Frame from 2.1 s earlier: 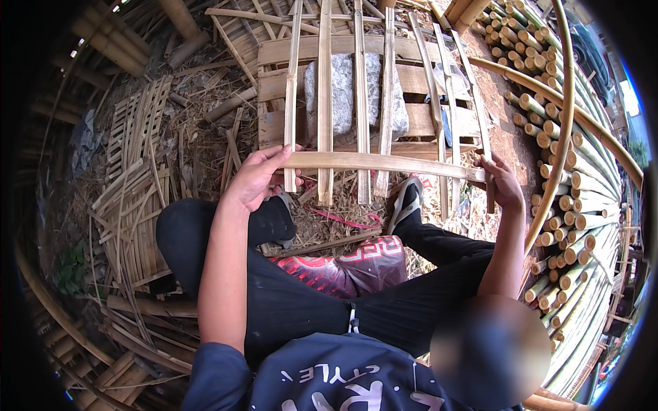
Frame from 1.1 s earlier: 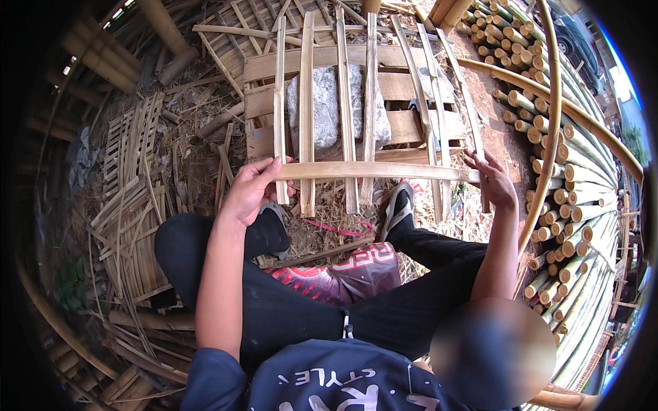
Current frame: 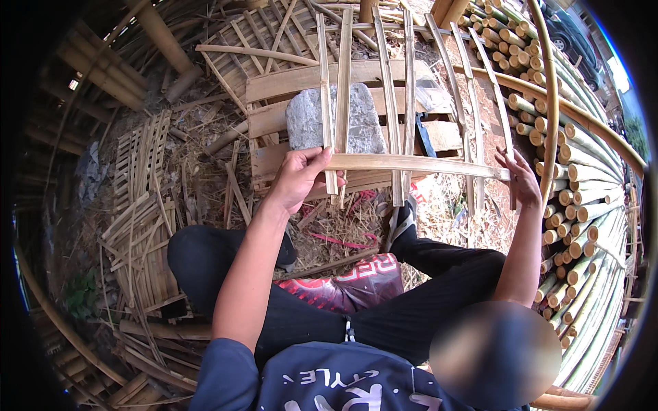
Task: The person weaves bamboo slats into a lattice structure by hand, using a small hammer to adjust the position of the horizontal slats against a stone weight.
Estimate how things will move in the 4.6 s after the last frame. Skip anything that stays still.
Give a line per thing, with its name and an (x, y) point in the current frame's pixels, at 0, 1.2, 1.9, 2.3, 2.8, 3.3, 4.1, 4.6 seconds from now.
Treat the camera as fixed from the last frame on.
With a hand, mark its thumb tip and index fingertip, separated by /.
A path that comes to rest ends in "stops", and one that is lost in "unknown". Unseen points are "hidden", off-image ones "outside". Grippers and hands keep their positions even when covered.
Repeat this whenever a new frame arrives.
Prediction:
bamboo slat lattice with crosspiece: (408, 113) (388, 103) (384, 109) (383, 109) (382, 108) (371, 107) (362, 116) (362, 115)
small clear plastic nail container: (431, 99) (431, 99) (431, 99) (431, 99) (431, 99) (431, 99) (438, 102) (450, 126)
left hand: (328, 150)/(339, 156) (305, 142)/(313, 151) (303, 144)/(309, 155) (303, 146)/(308, 156) (294, 148)/(304, 154) (278, 155)/(286, 161) (266, 165)/(273, 167) (268, 161)/(275, 164)
right hand: (508, 158)/(502, 147) (484, 144)/(480, 133) (476, 148)/(473, 139) (476, 149)/(470, 140) (471, 150)/(469, 142) (472, 128)/(469, 133) (425, 116)/(441, 95) (447, 150)/(460, 124)

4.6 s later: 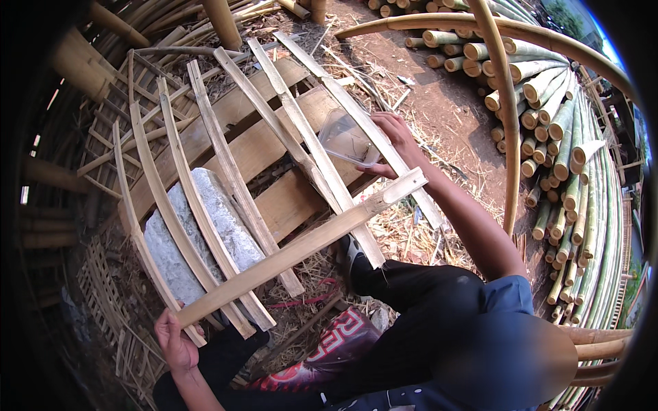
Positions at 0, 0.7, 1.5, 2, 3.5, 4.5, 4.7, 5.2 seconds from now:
bamboo slat lattice with crosspiece: (236, 183) (218, 182) (197, 196) (190, 195) (195, 201) (206, 202) (211, 200) (229, 201)
small clear plastic nail container: (351, 140) (433, 220) (393, 240) (392, 239) (392, 239) (392, 239) (392, 239) hidden
left hand: (169, 313)/(179, 304) (154, 314)/(162, 300) (136, 322)/(138, 311) (135, 325)/(138, 312) (135, 329)/(138, 316) (139, 327)/(140, 313) (142, 328)/(143, 314) (148, 324)/(149, 310)
right hand: (363, 168)/(368, 119) (419, 236)/(440, 214) (391, 253)/(403, 238) (385, 250)/(386, 242) (397, 244)/(402, 243) (408, 227)/(411, 227) (404, 219)/(404, 213) (379, 213)/(373, 212)

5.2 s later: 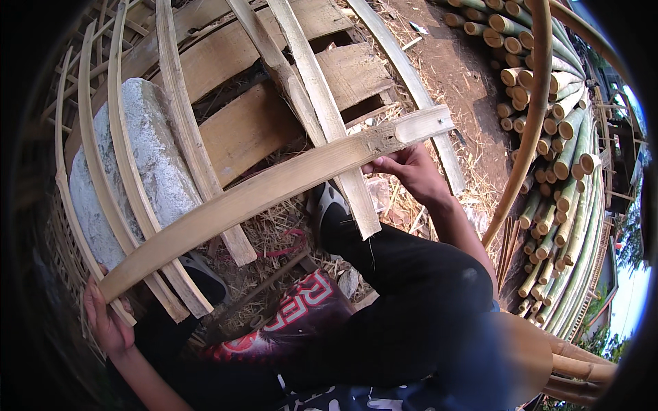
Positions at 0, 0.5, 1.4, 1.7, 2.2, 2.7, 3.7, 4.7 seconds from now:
bamboo slat lattice with crosspiece: (187, 128) (200, 129) (203, 122) (205, 121) (209, 121) (173, 118) (157, 108) (161, 100)
small blue hammer with black handle: (315, 108) (315, 108) (314, 105) (333, 115) (412, 179) (450, 210) (492, 251) (494, 247)
left hand: (89, 287)/(92, 268) (93, 283)/(99, 260) (96, 279)/(103, 260) (99, 279)/(106, 258) (101, 268)/(115, 251) (106, 260)/(127, 246) (117, 239)/(123, 226) (118, 241)/(122, 221)
right hand: (373, 159)/(365, 157) (352, 152)/(343, 147) (357, 155)/(351, 143) (384, 175)/(381, 186) (443, 209)/(443, 219) (443, 260)/(443, 266) (486, 261)/(485, 265) (487, 258)/(485, 259)

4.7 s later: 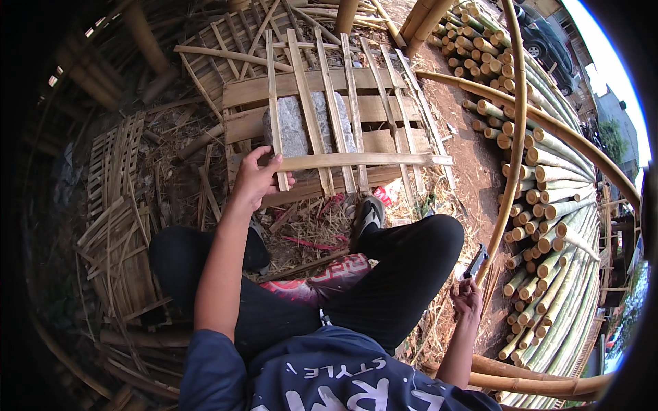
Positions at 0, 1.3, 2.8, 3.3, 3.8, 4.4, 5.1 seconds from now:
bamboo slat lattice with crosspiece: (354, 113) (351, 113) (327, 121) (327, 118) (329, 121) (334, 124) (335, 124)
small blue hammer with black handle: (475, 263) (495, 242) (246, 201) stops
left hand: (279, 155)/(274, 152) (283, 156)/(273, 164) (292, 161)/(272, 164) stops
right hand: (471, 278)/(469, 278) (489, 266)/(485, 262) (253, 211)/(253, 218) (249, 211)/(251, 219) (276, 244)/(269, 229) (291, 263)/(283, 254) (283, 266)/(280, 251)

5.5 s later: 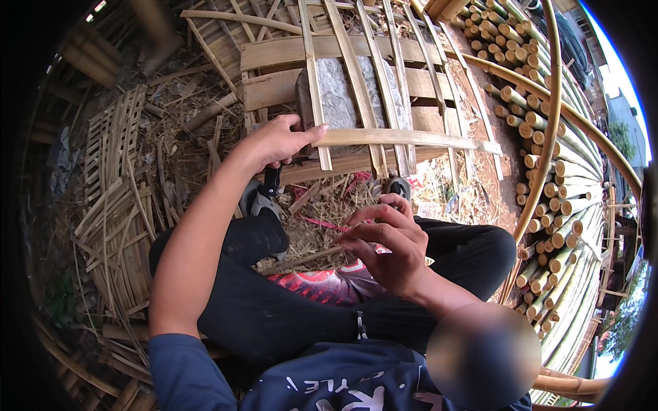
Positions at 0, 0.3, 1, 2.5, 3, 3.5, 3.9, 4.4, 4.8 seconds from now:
bamboo slat lattice with crosspiece: (387, 92) (389, 91) (396, 85) (400, 86) (401, 84) stops
left hand: (330, 129)/(303, 137) (331, 130)/(303, 136) (329, 130)/(304, 136) (314, 128)/(302, 141) (316, 127)/(303, 142) (317, 120)/(305, 137) stops
right hand: (343, 246)/(348, 237) (375, 208)/(384, 201) (382, 156)/(387, 151) (488, 125)/(482, 124) (485, 119)/(481, 118) (485, 114)/(482, 113) stops

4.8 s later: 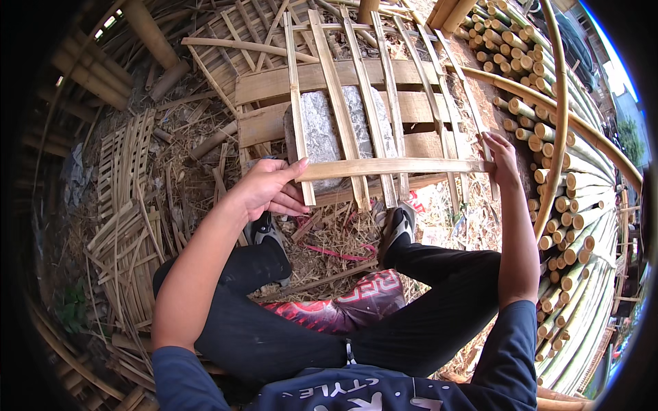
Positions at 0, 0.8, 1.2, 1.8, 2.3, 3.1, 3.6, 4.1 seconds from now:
left hand: (307, 159)/(301, 180) (305, 156)/(306, 182) (297, 154)/(315, 180) (296, 155)/(315, 180) (303, 157)/(298, 185) stops

